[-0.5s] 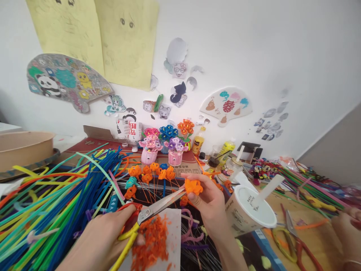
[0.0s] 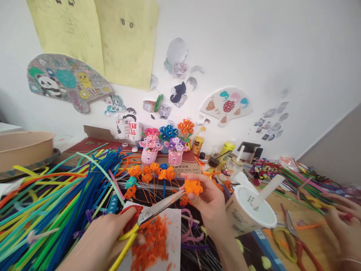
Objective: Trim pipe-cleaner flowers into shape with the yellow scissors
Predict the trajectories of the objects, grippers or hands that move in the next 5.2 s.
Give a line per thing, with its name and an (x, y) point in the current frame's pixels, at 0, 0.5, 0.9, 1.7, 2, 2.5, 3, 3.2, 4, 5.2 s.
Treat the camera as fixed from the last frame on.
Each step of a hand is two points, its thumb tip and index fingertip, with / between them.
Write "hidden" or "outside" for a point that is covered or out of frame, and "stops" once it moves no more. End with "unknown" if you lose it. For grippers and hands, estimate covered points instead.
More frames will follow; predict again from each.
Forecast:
yellow and red handled scissors: (142, 216) (138, 213) (142, 215) (131, 207) (127, 204) (152, 219) (123, 203) (111, 198) (110, 196) (114, 201)
orange pipe-cleaner flower: (193, 187) (194, 187) (193, 188) (195, 184) (195, 185) (193, 188) (185, 196) (183, 202) (185, 193) (197, 183)
left hand: (137, 230)/(135, 235) (134, 226)/(134, 226) (135, 227)/(135, 231) unknown
right hand: (188, 194)/(189, 182) (189, 191)/(189, 180) (188, 193)/(188, 181) (190, 189)/(189, 179) (192, 179)/(188, 182) (198, 178)/(187, 181) (182, 184)/(176, 191) (177, 192)/(173, 200) (176, 198)/(175, 192) (187, 186)/(186, 188)

